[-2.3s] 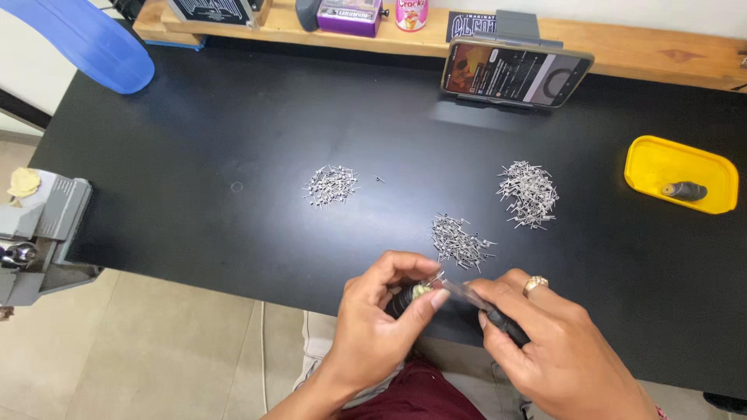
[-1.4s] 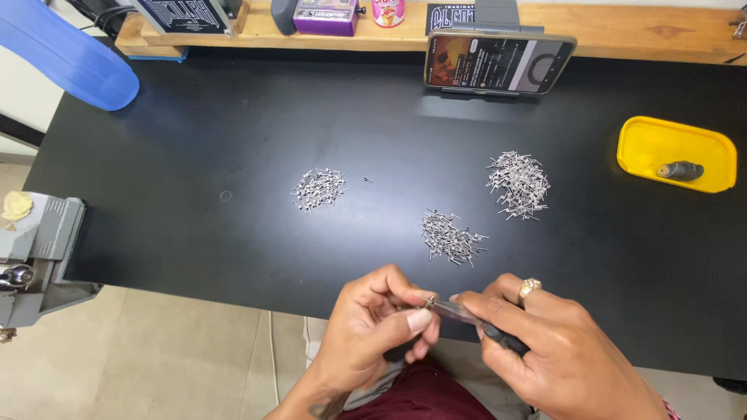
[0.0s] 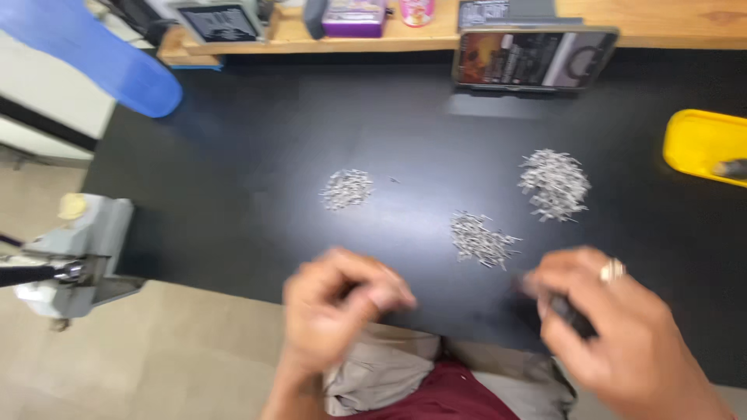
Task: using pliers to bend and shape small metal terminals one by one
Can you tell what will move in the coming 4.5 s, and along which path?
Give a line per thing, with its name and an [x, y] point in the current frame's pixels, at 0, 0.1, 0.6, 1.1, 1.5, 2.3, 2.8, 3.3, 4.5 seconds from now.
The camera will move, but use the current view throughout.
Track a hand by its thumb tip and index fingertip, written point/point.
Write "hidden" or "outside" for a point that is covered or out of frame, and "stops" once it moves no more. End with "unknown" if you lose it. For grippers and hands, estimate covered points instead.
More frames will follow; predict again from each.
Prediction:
black-handled pliers: [553, 301] [571, 270] [535, 297] [568, 308] [565, 312] [572, 312] [517, 311] [508, 309] [509, 333]
black-handled pin tool with pale tip: hidden hidden [350, 268] [429, 301] [435, 302] [468, 327] [426, 325] [425, 338] [425, 352]
small metal terminal: hidden hidden hidden hidden hidden [513, 315] [458, 277] [462, 281] [454, 308]
small bunch of metal terminals: hidden hidden [508, 267] [529, 271] stops
left hand: [392, 286]/[389, 292] [353, 240]/[341, 232] [353, 242]/[361, 244] [444, 299]/[460, 286] [457, 300]/[474, 292] [500, 323]/[500, 318] [442, 282]/[446, 283] [453, 299]/[471, 268] [450, 321]/[434, 316]
right hand: [548, 307]/[530, 286] [563, 280]/[554, 260] [549, 305]/[524, 294] [566, 296]/[548, 300] [564, 300]/[547, 297] [527, 315]/[540, 311] [512, 315]/[494, 291] [502, 315]/[486, 292] [511, 338]/[481, 311]

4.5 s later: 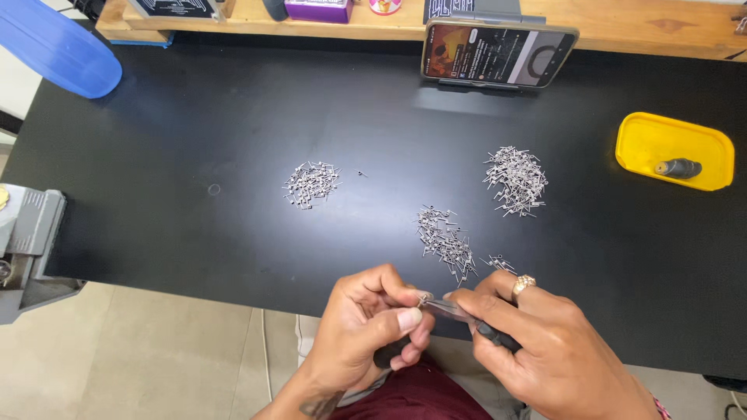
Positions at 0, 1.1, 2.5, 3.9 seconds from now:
black-handled pliers: [475, 323] [504, 295] [504, 311] [489, 309]
black-handled pin tool with pale tip: [393, 345] [302, 255] [412, 317] [402, 303]
small metal terminal: [423, 300] [379, 136] stops
left hand: [418, 314]/[403, 309] [327, 240]/[326, 203] [429, 280]/[434, 279] [432, 294]/[427, 276]
right hand: [477, 328]/[449, 303] [515, 283]/[492, 281] [494, 322]/[483, 298] [484, 321]/[468, 295]

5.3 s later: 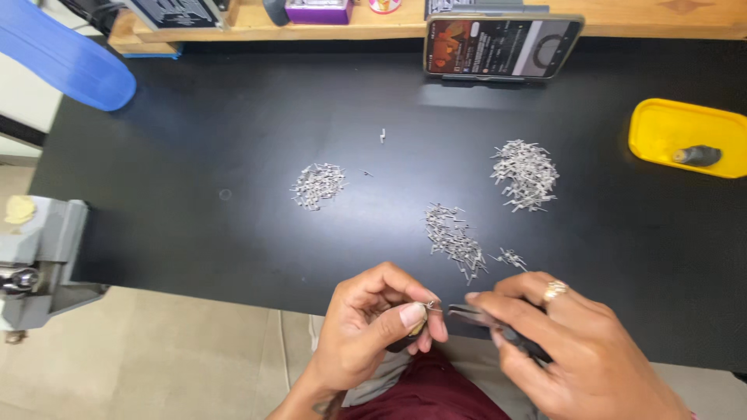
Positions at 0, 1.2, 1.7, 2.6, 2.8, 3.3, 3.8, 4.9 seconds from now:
black-handled pliers: [493, 323] [467, 359] [571, 281] [526, 277] [533, 278] [548, 287] [537, 288] [497, 298]
black-handled pin tool with pale tip: [405, 336] hidden hidden [434, 296] [435, 298] [432, 305] [430, 304] [409, 288]
small metal terminal: [433, 306] [417, 358] hidden hidden hidden hidden hidden hidden
small metal terminal: hidden hidden hidden hidden hidden [482, 294] [478, 290] [446, 265]
left hand: [419, 310]/[425, 305] [417, 352]/[408, 351] [290, 218]/[280, 199] [453, 300]/[462, 282] [454, 301]/[467, 284] [474, 297]/[472, 299] [469, 296]/[463, 287] [445, 282]/[451, 258]
right hand: [502, 325]/[475, 302] [490, 338]/[453, 327] [557, 284]/[557, 269] [535, 281]/[519, 263] [546, 285]/[526, 271] [502, 294]/[520, 287] [495, 292]/[507, 287] [494, 306]/[480, 277]

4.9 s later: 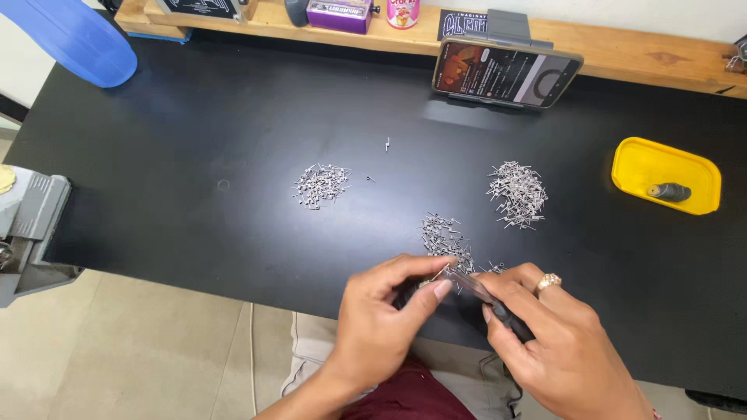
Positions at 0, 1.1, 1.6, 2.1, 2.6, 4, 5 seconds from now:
black-handled pliers: [493, 303] [486, 318] [486, 324] [491, 328] [534, 296] [537, 296] [492, 310]
black-handled pin tool with pale tip: [411, 289] [407, 324] [392, 304] [414, 341] [361, 289] [440, 316] [415, 329]
small metal terminal: [447, 270] [438, 289] [438, 293] [443, 303] hidden hidden hidden
small metal terminal: hidden hidden hidden hidden hidden [487, 307] [449, 277]
left hand: [446, 285]/[453, 263] [434, 304]/[429, 298] [433, 291]/[430, 295] [436, 311]/[431, 309] [381, 265]/[389, 260] [478, 315]/[476, 315] [444, 292]/[459, 269]
right hand: [489, 312]/[478, 283] [489, 325]/[467, 299] [490, 332]/[466, 305] [496, 332]/[471, 311] [526, 306]/[522, 290] [498, 306]/[513, 303] [492, 319]/[473, 291]

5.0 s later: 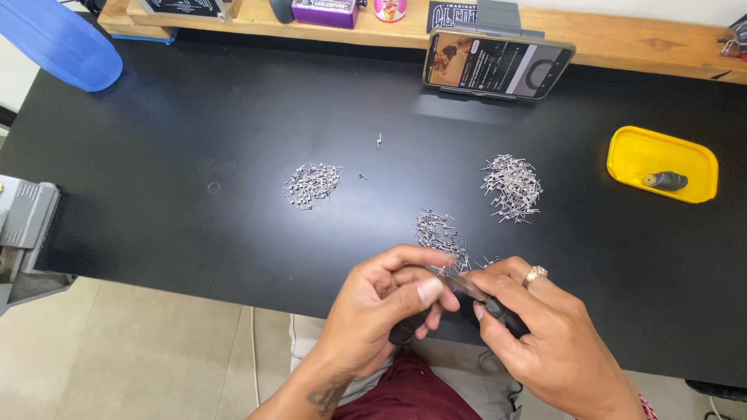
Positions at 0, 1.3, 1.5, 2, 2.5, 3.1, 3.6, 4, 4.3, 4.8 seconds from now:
black-handled pliers: [487, 302] [476, 320] [474, 326] [513, 309] [681, 308] [518, 282] [524, 270] [527, 285] [521, 286] [484, 305]
black-handled pin tool with pale tip: [410, 324] [393, 308] [396, 339] [379, 317] [271, 248] [394, 291] [406, 299] [424, 311] [424, 310] [411, 319]
small metal terminal: [442, 271] [426, 289] [426, 297] [406, 273] hidden hidden hidden hidden hidden hidden
small metal terminal: hidden hidden hidden hidden hidden hidden hidden [474, 300] [471, 297] [440, 276]
left hand: [437, 286]/[453, 263] [431, 309]/[423, 288] [423, 312]/[409, 310] [397, 282]/[402, 278] [293, 234]/[295, 203] [412, 292]/[434, 274] [436, 298]/[445, 273] [466, 304]/[465, 307] [462, 303]/[460, 298] [429, 282]/[432, 281]
right hand: [487, 311]/[467, 283] [478, 328]/[455, 298] [478, 335]/[449, 307] [500, 318]/[486, 288] [650, 310]/[645, 294] [514, 275]/[504, 276] [506, 269]/[508, 266] [485, 299]/[499, 290] [486, 299]/[493, 290] [480, 310]/[468, 289]

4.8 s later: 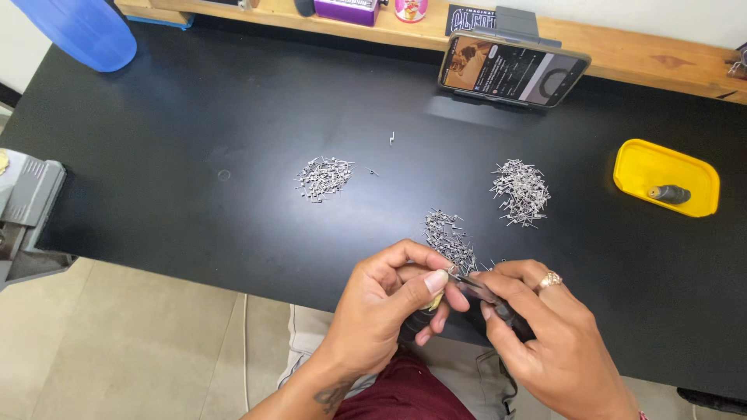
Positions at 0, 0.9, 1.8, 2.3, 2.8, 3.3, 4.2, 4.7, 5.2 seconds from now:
black-handled pliers: [495, 301] [495, 306] [480, 326] [491, 320] [478, 316] [485, 349] [511, 273] [529, 299] [504, 315]
black-handled pin tool with pale tip: [424, 310] [413, 297] [408, 325] [407, 327] [402, 322] [404, 305] [407, 277] [435, 309] [422, 314]
small metal terminal: [453, 271] [446, 274] [437, 301] [435, 299] [435, 301] [412, 348] hidden hidden hidden
small metal terminal: hidden hidden hidden hidden hidden hidden hidden [481, 301] [447, 279]
left hand: [444, 275]/[446, 274] [440, 285]/[439, 269] [432, 291]/[447, 287] [423, 299]/[428, 298] [427, 308]/[422, 303] [408, 343]/[405, 337] [423, 285]/[430, 262] [476, 307]/[473, 306] [439, 283]/[440, 280]
right hand: [490, 306]/[479, 284] [490, 313]/[477, 292] [484, 328]/[463, 312] [495, 321]/[483, 308] [486, 320]/[466, 292] [495, 335]/[469, 318] [525, 283]/[507, 264] [490, 302]/[506, 302] [492, 318]/[487, 296]

